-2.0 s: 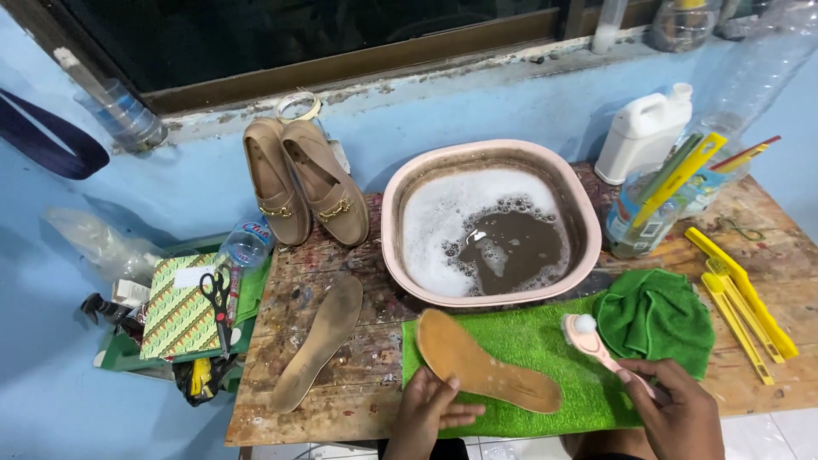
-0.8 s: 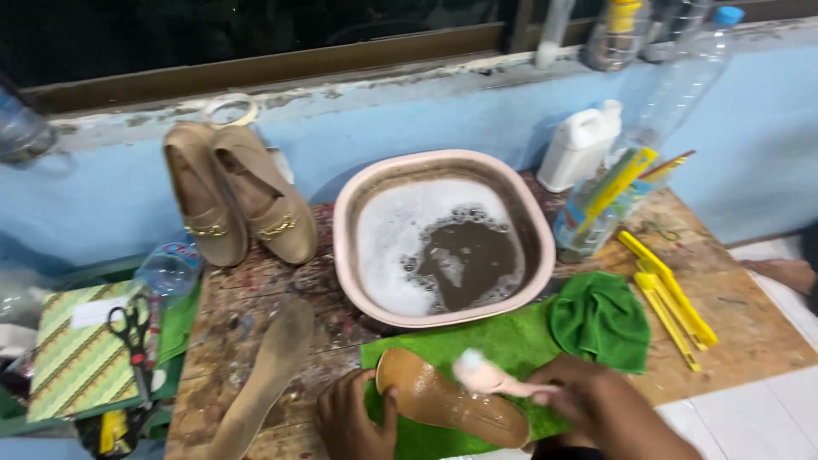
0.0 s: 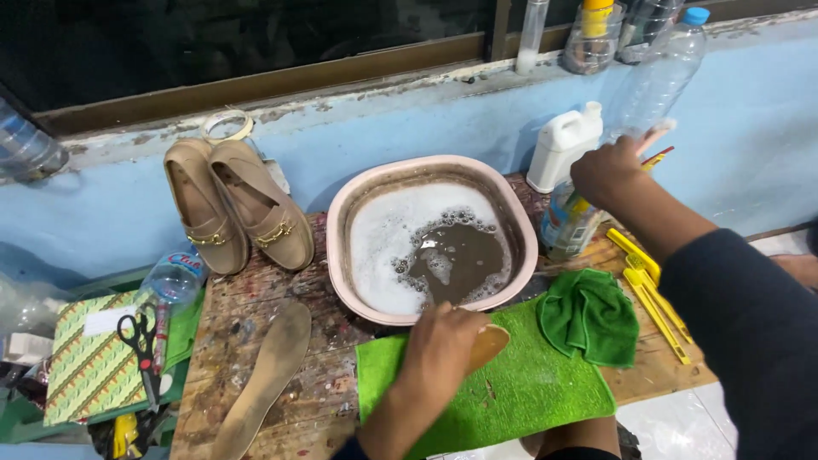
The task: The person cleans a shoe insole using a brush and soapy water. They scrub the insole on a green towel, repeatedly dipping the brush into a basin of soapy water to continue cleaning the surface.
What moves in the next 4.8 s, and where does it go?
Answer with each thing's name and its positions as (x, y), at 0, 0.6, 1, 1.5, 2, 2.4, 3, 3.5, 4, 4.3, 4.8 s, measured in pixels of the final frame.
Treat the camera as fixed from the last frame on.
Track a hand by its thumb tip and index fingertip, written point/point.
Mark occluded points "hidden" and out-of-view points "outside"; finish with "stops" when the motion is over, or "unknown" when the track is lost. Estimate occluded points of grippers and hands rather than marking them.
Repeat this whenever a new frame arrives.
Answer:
orange-tan shoe insole: (463, 355) (437, 363) (434, 365) (428, 368) stops
pink cleaning brush: (626, 153) (695, 159) (672, 178) (653, 224) (557, 368) (560, 366) (562, 374) (534, 371) (522, 368) (579, 349) (522, 367)
left hand: (473, 340)/(485, 325) (442, 392)/(436, 367) (427, 392)/(440, 377) (480, 369)/(468, 350) (479, 376)/(480, 352) (481, 368)/(473, 349) (483, 368)/(456, 332) (484, 369)/(449, 328) (485, 372)/(446, 326) (482, 367)/(449, 330) (484, 370)/(440, 324)
right hand: (589, 188)/(596, 187) (643, 174)/(634, 182) (643, 185)/(634, 185) (670, 230)/(660, 229) (568, 386)/(548, 365) (572, 385)/(542, 359) (565, 391)/(543, 367) (541, 393)/(520, 364) (535, 391)/(515, 365) (587, 365)/(571, 345) (531, 387)/(514, 363)

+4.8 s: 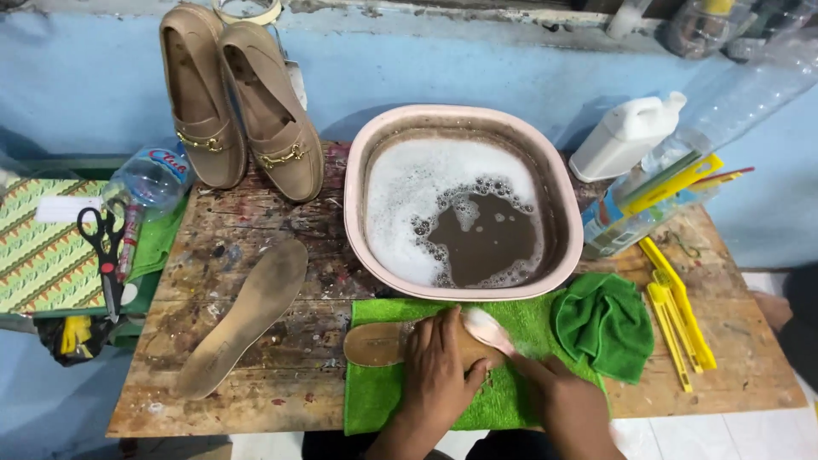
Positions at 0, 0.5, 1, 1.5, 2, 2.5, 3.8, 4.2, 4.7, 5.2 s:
pink cleaning brush: (524, 365) (542, 379) (510, 354) (533, 381) (525, 379) (544, 373) (547, 363) (557, 355) (566, 341) (525, 358)
left hand: (487, 362)/(452, 305) (489, 361)/(449, 303) (487, 362)/(452, 304) (487, 362)/(450, 303) (489, 362)/(449, 303) (440, 363)/(425, 329) (438, 366)/(420, 330) stops
right hand: (528, 387)/(516, 360) (542, 397)/(525, 365) (515, 373)/(505, 354) (532, 392)/(520, 372) (525, 389)/(514, 370) (546, 384)/(537, 363) (545, 371)/(527, 359) (538, 357)/(523, 351) (551, 344)/(537, 328) (519, 366)/(505, 348)

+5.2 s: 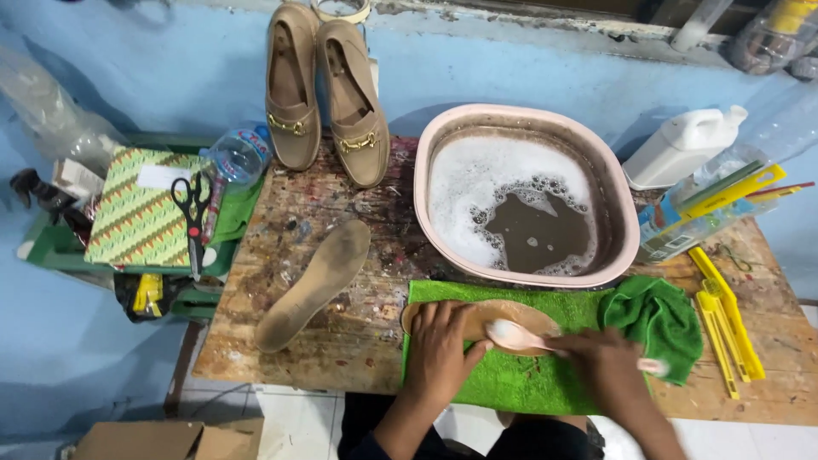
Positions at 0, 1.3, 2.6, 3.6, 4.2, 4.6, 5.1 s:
orange-tan shoe insole: (481, 322) (486, 327) (490, 340) (469, 334) stops
pink cleaning brush: (573, 349) (617, 355) (622, 394) (542, 353) (583, 368) (517, 338) (515, 349)
left hand: (489, 344)/(473, 307) (439, 329)/(432, 320) (463, 359)/(443, 359) (493, 402)/(475, 358) (493, 403)/(475, 355) (487, 393)/(470, 353) (450, 351)/(401, 304)
right hand: (565, 356)/(552, 338) (622, 360)/(611, 344) (633, 405)/(620, 386) (521, 360)/(506, 346) (560, 366)/(543, 362) (491, 346)/(481, 335) (500, 359)/(488, 347)

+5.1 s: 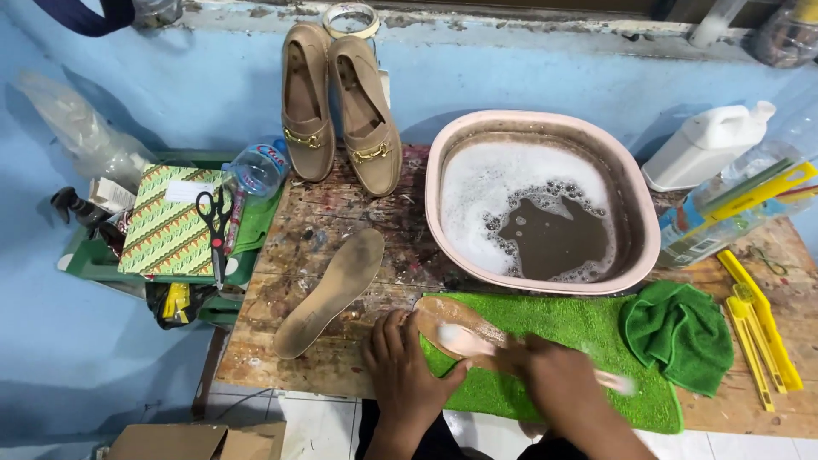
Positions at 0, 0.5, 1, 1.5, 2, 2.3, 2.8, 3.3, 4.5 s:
orange-tan shoe insole: (483, 344) (476, 343) (484, 342) (493, 347) (496, 346) (499, 344) (503, 355) (501, 356) (562, 330)
pink cleaning brush: (532, 360) (507, 344) (505, 327) (611, 406) (602, 381) (636, 392) (646, 393) (591, 244) (713, 269)
left hand: (465, 362)/(415, 315) (468, 362)/(405, 312) (466, 361)/(400, 306) (488, 366)/(446, 309) (485, 367)/(446, 309) (485, 366)/(455, 310) (505, 369)/(512, 334) (504, 374)/(508, 338) (548, 312)/(548, 313)
right hand: (517, 370)/(503, 358) (490, 351)/(478, 343) (481, 329)/(468, 324) (604, 416)/(581, 396) (582, 389)/(571, 373) (639, 404)/(619, 385) (667, 398)/(637, 389) (615, 237)/(608, 239) (734, 284)/(707, 271)

